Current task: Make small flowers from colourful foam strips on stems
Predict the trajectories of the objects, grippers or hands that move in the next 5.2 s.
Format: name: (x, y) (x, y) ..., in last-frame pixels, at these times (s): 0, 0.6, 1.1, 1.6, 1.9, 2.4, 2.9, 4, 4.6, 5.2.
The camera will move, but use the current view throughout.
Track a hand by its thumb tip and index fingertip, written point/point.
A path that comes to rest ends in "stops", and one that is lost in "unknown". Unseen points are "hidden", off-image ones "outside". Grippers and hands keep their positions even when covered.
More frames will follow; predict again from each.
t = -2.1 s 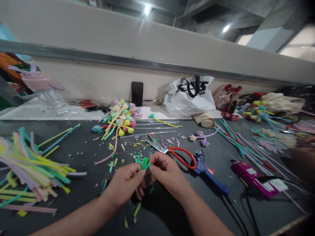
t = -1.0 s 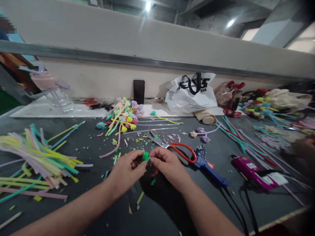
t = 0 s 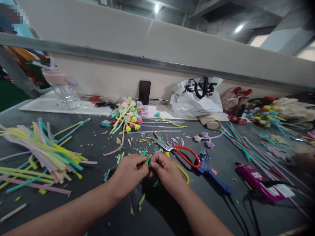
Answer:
left hand: (146, 164)/(148, 174) (149, 160)/(152, 159) (149, 161)/(145, 172) (149, 161)/(143, 174) (149, 162)/(142, 173) (146, 161)/(139, 172) (145, 163)/(140, 173) (144, 163)/(142, 172) (145, 165)/(141, 176) (153, 165)/(155, 175)
right hand: (150, 164)/(151, 166) (155, 157)/(156, 159) (154, 157)/(156, 158) (152, 158)/(155, 160) (152, 158)/(155, 161) (157, 154)/(156, 157) (154, 161)/(154, 162) (151, 163)/(153, 161) (153, 162)/(154, 165) (161, 159)/(155, 157)

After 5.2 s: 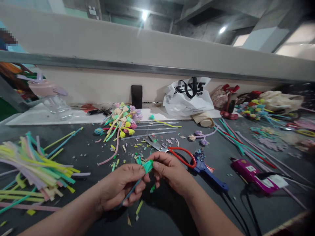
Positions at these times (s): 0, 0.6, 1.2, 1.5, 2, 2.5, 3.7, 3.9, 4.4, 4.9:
green foam flower on blue stem: (148, 167) (147, 167) (150, 147) (158, 148) (150, 147) (149, 148) (154, 154) (153, 153) (154, 152) (154, 155)
yellow-handled scissors: hidden hidden (167, 168) (165, 165) hidden hidden (160, 166) (162, 168) stops
left hand: (147, 170)/(149, 179) (149, 171)/(147, 183) (153, 152)/(152, 162) (160, 153)/(157, 165) (151, 151)/(151, 162) (151, 152)/(149, 162) (154, 158)/(152, 169) (154, 157)/(152, 167) (155, 155)/(152, 165) (156, 159)/(152, 170)
right hand: (153, 163)/(149, 161) (150, 161)/(150, 163) (163, 150)/(160, 146) (166, 152)/(160, 143) (158, 157)/(153, 144) (158, 157)/(152, 145) (161, 157)/(158, 160) (162, 154)/(159, 156) (161, 155)/(157, 155) (160, 159)/(159, 161)

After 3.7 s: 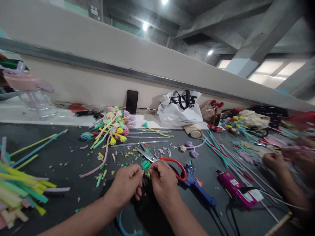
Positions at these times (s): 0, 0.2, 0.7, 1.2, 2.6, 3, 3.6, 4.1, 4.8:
yellow-handled scissors: (152, 180) (153, 182) (154, 182) (153, 183) hidden hidden (156, 169) (156, 171) (156, 174)
left hand: (146, 171)/(142, 183) (146, 169)/(143, 181) (147, 168)/(143, 179) (147, 172)/(142, 184) (145, 170)/(140, 181) (146, 170)/(142, 181) (143, 168)/(143, 174) (145, 171)/(143, 179) (143, 169)/(143, 176)
right hand: (153, 170)/(150, 173) (154, 166)/(151, 168) (153, 168)/(149, 167) (152, 172)/(151, 174) (151, 170)/(149, 173) (151, 170)/(149, 174) (153, 170)/(147, 164) (153, 170)/(151, 173) (159, 166)/(153, 161)

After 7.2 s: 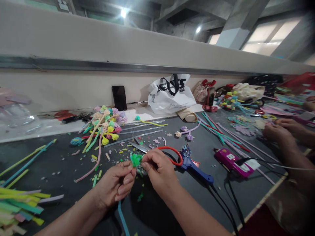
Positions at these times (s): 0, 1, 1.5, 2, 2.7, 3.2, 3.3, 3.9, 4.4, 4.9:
green foam flower on blue stem: (136, 160) (140, 157) (139, 156) (136, 162) (134, 162) (133, 159) (136, 156) (139, 152) (137, 155) (136, 156)
left hand: (134, 167)/(132, 174) (138, 172)/(141, 175) (135, 166)/(134, 156) (139, 168)/(138, 159) (135, 161)/(136, 158) (137, 163)/(134, 152) (135, 162)/(132, 150) (131, 161)/(135, 157) (132, 158)/(134, 162) (133, 156)/(133, 160)
right hand: (144, 163)/(143, 166) (135, 163)/(133, 173) (141, 162)/(141, 172) (138, 167)/(138, 179) (138, 162)/(134, 177) (136, 162)/(136, 172) (139, 159)/(138, 168) (142, 156)/(142, 165) (141, 157)/(141, 167) (138, 158)/(139, 170)

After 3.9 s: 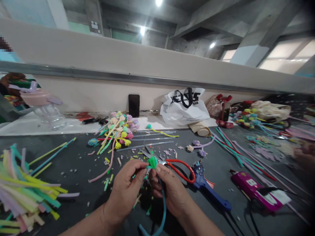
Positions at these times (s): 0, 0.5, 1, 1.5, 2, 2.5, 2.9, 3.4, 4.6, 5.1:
green foam flower on blue stem: (153, 163) (151, 166) (149, 166) (150, 166) (150, 167) (149, 166) (149, 166) (148, 166) (149, 170) (149, 168)
left hand: (145, 171)/(149, 168) (146, 168)/(147, 172) (147, 166)/(146, 170) (147, 167)/(146, 169) (147, 168)/(146, 177) (146, 166)/(144, 170) (146, 167)/(143, 171) (146, 167)/(146, 174) (151, 175)/(153, 167) (150, 175)/(151, 164)
right hand: (156, 167)/(155, 177) (155, 168)/(154, 179) (152, 169)/(151, 181) (153, 169)/(152, 181) (153, 168)/(153, 181) (150, 170)/(151, 182) (150, 170)/(152, 181) (151, 169)/(151, 181) (153, 174)/(151, 183) (153, 173)/(150, 176)

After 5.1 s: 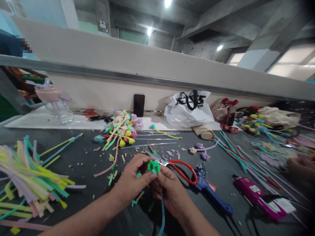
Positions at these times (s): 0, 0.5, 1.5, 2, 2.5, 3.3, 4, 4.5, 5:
green foam flower on blue stem: (154, 167) (157, 166) (154, 175) (146, 199) (145, 201) (150, 188) (152, 191) (145, 192) (147, 194)
left hand: (155, 174)/(155, 163) (150, 171)/(150, 162) (148, 165)/(152, 166) (143, 191)/(145, 196) (145, 191)/(151, 194) (147, 183)/(147, 188) (149, 184)/(150, 191) (143, 184)/(141, 190) (145, 179)/(148, 184)
right hand: (157, 172)/(154, 175) (160, 169)/(158, 176) (159, 176)/(158, 186) (151, 195)/(153, 207) (151, 198)/(152, 210) (157, 186)/(152, 194) (160, 188)/(153, 195) (149, 190)/(153, 202) (153, 190)/(157, 205)

